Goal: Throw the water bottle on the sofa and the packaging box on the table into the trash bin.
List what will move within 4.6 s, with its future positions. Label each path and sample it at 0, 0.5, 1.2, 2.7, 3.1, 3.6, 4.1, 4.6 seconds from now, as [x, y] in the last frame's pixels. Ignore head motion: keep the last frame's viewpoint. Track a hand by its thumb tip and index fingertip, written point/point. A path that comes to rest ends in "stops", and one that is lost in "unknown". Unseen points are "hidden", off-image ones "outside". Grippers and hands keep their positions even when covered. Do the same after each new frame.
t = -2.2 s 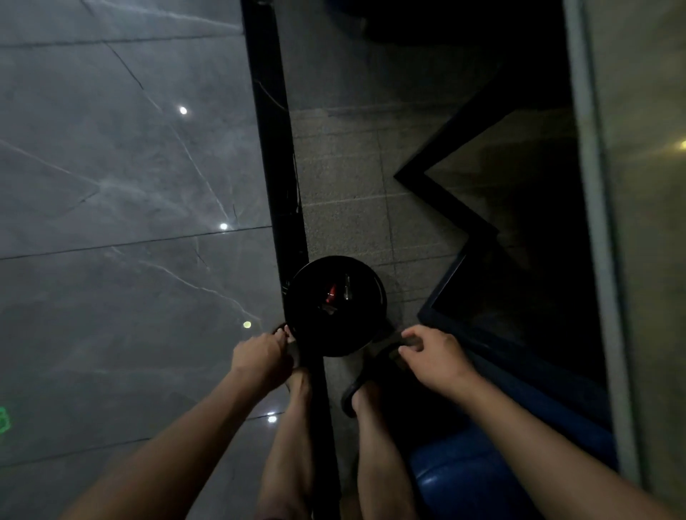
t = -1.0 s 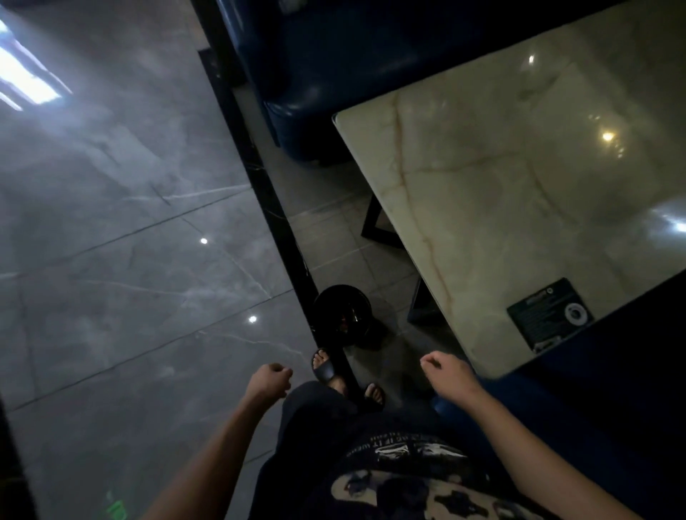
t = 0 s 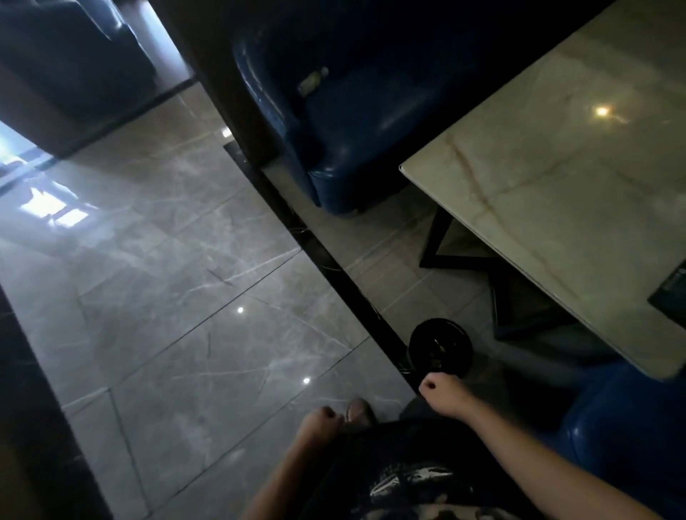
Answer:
left hand: [341, 417]/[336, 426] [306, 318]/[305, 325] [308, 180]/[310, 188] [313, 69]/[309, 67] [325, 78]/[315, 67] [319, 78]/[314, 72] [324, 75]/[322, 78] [317, 58]/[317, 66]
right hand: [422, 389]/[427, 399] [370, 291]/[372, 299] [360, 166]/[359, 173] [346, 80]/[349, 85] [350, 95]/[354, 87] [351, 98]/[355, 89] [345, 83]/[350, 89] [321, 54]/[321, 56]

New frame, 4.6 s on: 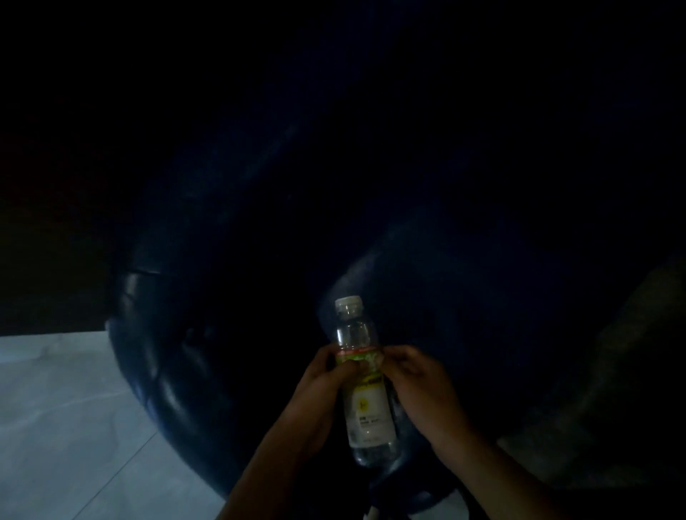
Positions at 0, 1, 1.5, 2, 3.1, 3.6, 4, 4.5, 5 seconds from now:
clear plastic water bottle with green and white label: [364, 386] outside outside outside outside outside outside outside outside
left hand: [365, 368]/[358, 351] outside outside outside outside outside outside outside outside
right hand: [377, 356]/[376, 354] outside outside outside outside outside outside outside outside

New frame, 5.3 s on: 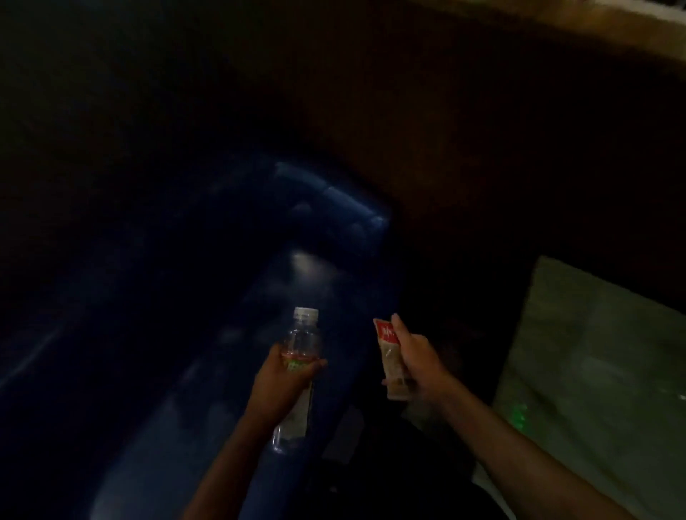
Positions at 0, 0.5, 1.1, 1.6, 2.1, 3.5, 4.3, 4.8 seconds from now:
clear plastic water bottle with green and white label: [297, 381] outside outside outside hidden hidden outside outside
red and white packaging box: [391, 359] [198, 457] outside outside hidden hidden hidden hidden
left hand: [321, 366]/[299, 355] outside outside unknown
right hand: [384, 321]/[380, 351] [153, 472]/[169, 470] outside outside unknown

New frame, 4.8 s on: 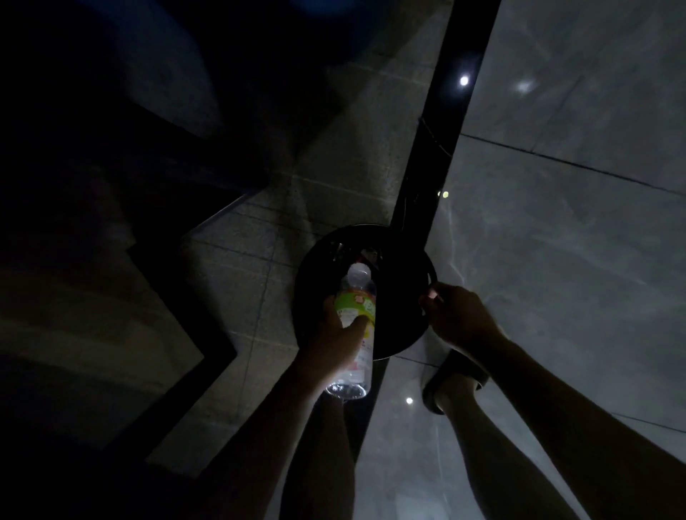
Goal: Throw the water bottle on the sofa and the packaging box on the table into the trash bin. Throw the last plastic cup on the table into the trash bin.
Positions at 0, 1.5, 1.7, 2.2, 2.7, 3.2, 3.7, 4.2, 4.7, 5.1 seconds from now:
red and white packaging box: hidden [413, 290] [385, 278] hidden hidden hidden hidden hidden hidden hidden
left hand: [361, 313]/[335, 292] [363, 347]/[320, 274] [363, 346]/[321, 274] [356, 336]/[317, 271] [343, 408]/[305, 341] unknown
right hand: [424, 295]/[425, 300] [398, 256]/[396, 252] [389, 248]/[389, 247] [389, 301]/[387, 295] [516, 352]/[509, 346] unknown

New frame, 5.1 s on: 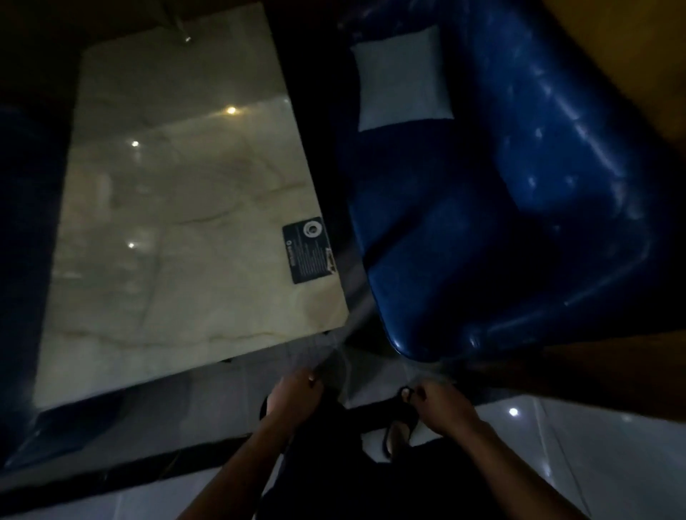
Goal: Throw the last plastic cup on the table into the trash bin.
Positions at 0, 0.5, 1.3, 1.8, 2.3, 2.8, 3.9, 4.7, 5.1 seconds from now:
clear plastic cup: hidden hidden [240, 40] [240, 40] [240, 40] [240, 40] [222, 25] [187, 148] [192, 260]
left hand: [317, 378]/[315, 381] [283, 298]/[244, 279] [279, 296]/[238, 278] [248, 230]/[221, 235] [222, 116]/[202, 111] [229, 87]/[210, 82] [221, 88]/[204, 86] [198, 152]/[189, 169] [206, 254]/[192, 273]
right hand: [412, 395]/[417, 401] [336, 315]/[344, 320] [287, 230]/[262, 196] [288, 230]/[264, 196] [264, 159]/[258, 155] [247, 83]/[243, 73] [215, 28]/[223, 18] [181, 153]/[178, 151] [181, 261]/[182, 260]

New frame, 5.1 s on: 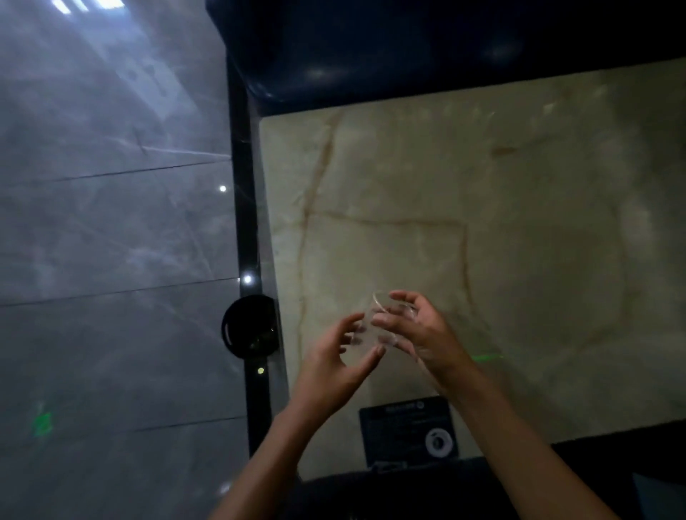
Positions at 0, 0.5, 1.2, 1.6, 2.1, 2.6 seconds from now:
clear plastic cup: [383, 321] [335, 334] [169, 331] [192, 325] [247, 332] [255, 317]
left hand: [383, 354]/[364, 317] [351, 367]/[330, 339] [166, 359]/[163, 343] [194, 344]/[191, 329] [232, 349]/[224, 321] [231, 341]/[230, 330]
right hand: [374, 324]/[387, 299] [322, 331]/[336, 312] [155, 328]/[182, 320] [182, 322]/[207, 316] [235, 326]/[256, 324] [242, 339]/[267, 324]

